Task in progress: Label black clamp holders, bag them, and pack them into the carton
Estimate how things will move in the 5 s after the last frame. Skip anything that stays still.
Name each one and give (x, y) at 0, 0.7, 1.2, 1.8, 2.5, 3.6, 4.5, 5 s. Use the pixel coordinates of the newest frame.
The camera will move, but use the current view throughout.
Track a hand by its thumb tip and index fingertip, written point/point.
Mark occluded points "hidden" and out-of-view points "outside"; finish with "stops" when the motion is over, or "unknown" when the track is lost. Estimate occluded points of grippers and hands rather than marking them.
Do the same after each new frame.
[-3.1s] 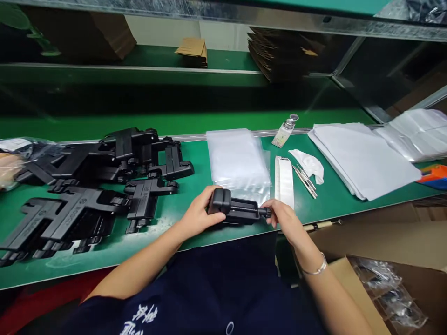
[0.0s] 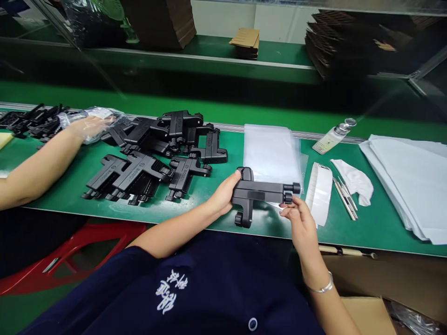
black clamp holder: (257, 193) (276, 199) (274, 212) (280, 211) (265, 205) (256, 186) (261, 186) (254, 180)
white label backing strip: (319, 193) (319, 193) (319, 193) (319, 193) (319, 193) (321, 197) (312, 237) (298, 224)
small label sticker: hidden hidden hidden hidden hidden hidden (332, 206) (350, 174)
left hand: (241, 167)/(246, 176) (267, 197)/(270, 170) (269, 191)/(276, 179) (249, 222)/(262, 188) (246, 190)/(252, 203) (252, 174)/(250, 158) (331, 209)/(328, 202) (289, 188)/(300, 173)
right hand: (288, 209)/(284, 199) (294, 200)/(288, 190) (280, 215)/(273, 201) (299, 229)/(309, 199) (294, 209)/(291, 205) (328, 189)/(330, 179) (342, 219)/(339, 216) (335, 185)/(346, 175)

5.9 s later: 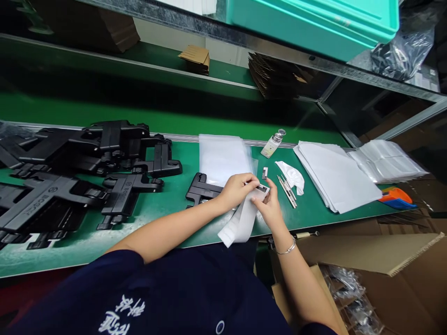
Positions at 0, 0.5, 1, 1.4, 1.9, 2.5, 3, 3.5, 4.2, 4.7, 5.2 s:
black clamp holder: (203, 191) (207, 192) (206, 198) (202, 197) (202, 197) (202, 198) (203, 197) (215, 197) (214, 197) (231, 190) (272, 197)
white label backing strip: (242, 219) (270, 194) stops
small label sticker: (265, 172) (278, 174) (214, 202) (212, 201) (212, 201) (212, 201) (212, 200) hidden hidden (235, 197) hidden
clear plastic bag: hidden hidden hidden hidden hidden hidden hidden hidden hidden (224, 171) (230, 206)
left hand: (259, 181)/(259, 187) (207, 177)/(210, 170) (204, 196)/(210, 187) (203, 196)/(211, 186) (204, 196)/(210, 186) (203, 196)/(210, 186) (201, 211)/(209, 205) (208, 214)/(217, 204) (207, 212)/(217, 203) (212, 179)/(217, 175) (230, 243)/(243, 224)
right hand: (251, 197)/(264, 179) (271, 185)/(277, 176) (218, 196)/(219, 203) (216, 195)/(217, 201) (216, 194)/(217, 201) (215, 194)/(217, 201) (219, 195)/(219, 197) (228, 206)/(225, 188) (225, 206)/(222, 189) (244, 205)/(236, 198) (279, 205)/(273, 196)

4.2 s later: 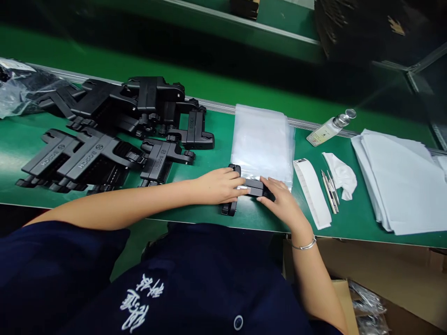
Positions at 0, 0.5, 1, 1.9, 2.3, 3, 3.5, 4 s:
black clamp holder: (250, 188) (271, 186) (316, 206) (311, 284) (276, 219) (242, 195) (248, 203) (298, 251)
small label sticker: hidden (274, 192) hidden hidden (289, 217) hidden hidden hidden
clear plastic bag: hidden (262, 158) (260, 197) (264, 192) (243, 184) (262, 206) (265, 204) (307, 240)
left hand: (238, 199)/(248, 192) (249, 164)/(253, 160) (254, 234)/(271, 219) (261, 187)/(262, 184) (261, 201)/(266, 198) (309, 268)/(331, 269) (255, 199)/(260, 175) (285, 252)/(325, 238)
right hand: (256, 197)/(257, 177) (283, 205)/(275, 195) (333, 219)/(324, 204) (328, 276)/(340, 243) (290, 229)/(292, 217) (253, 204)/(252, 191) (333, 219)/(338, 198) (290, 262)/(300, 241)

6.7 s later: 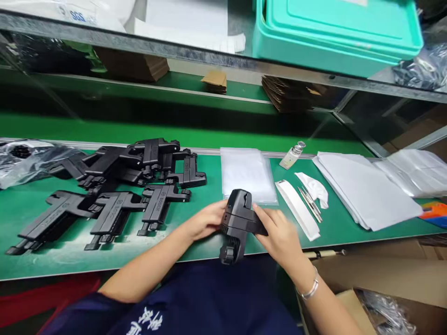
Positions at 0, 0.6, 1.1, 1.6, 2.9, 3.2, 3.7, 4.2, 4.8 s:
left hand: (232, 224)/(243, 209) (236, 222)/(232, 205) (238, 231)/(236, 206) (233, 235)/(238, 217) (234, 224)/(228, 202) (237, 225)/(231, 203) (239, 221)/(233, 205) (240, 221)/(234, 207) (227, 238)/(223, 208)
right hand: (255, 224)/(251, 203) (272, 217)/(265, 223) (265, 234)/(266, 214) (264, 234)/(268, 215) (282, 223)/(272, 218) (278, 224)/(271, 218) (277, 229)/(272, 220) (276, 228)/(271, 221) (277, 241)/(275, 230)

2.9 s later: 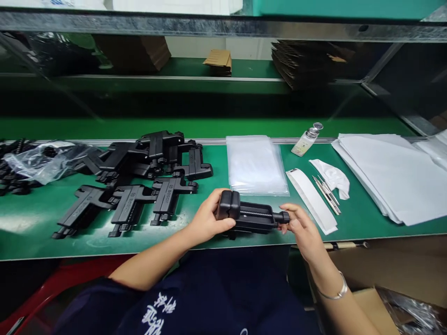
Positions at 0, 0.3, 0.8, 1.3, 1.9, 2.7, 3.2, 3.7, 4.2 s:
black clamp holder: (248, 215) (250, 216) (249, 221) (249, 221) (243, 223) (244, 215) (243, 215) (245, 214) (246, 210)
left hand: (236, 220)/(232, 195) (240, 221)/(235, 197) (241, 217)/(237, 199) (242, 216)/(238, 200) (229, 234)/(225, 202) (234, 206)/(229, 194) (234, 205)/(229, 191) (237, 206)/(232, 189) (239, 196)/(235, 190)
right hand: (291, 219)/(280, 211) (287, 219)/(280, 212) (286, 224)/(281, 214) (285, 223)/(279, 214) (285, 238)/(283, 226) (274, 214)/(270, 216) (276, 219)/(273, 210) (279, 219)/(275, 214) (275, 217)/(271, 214)

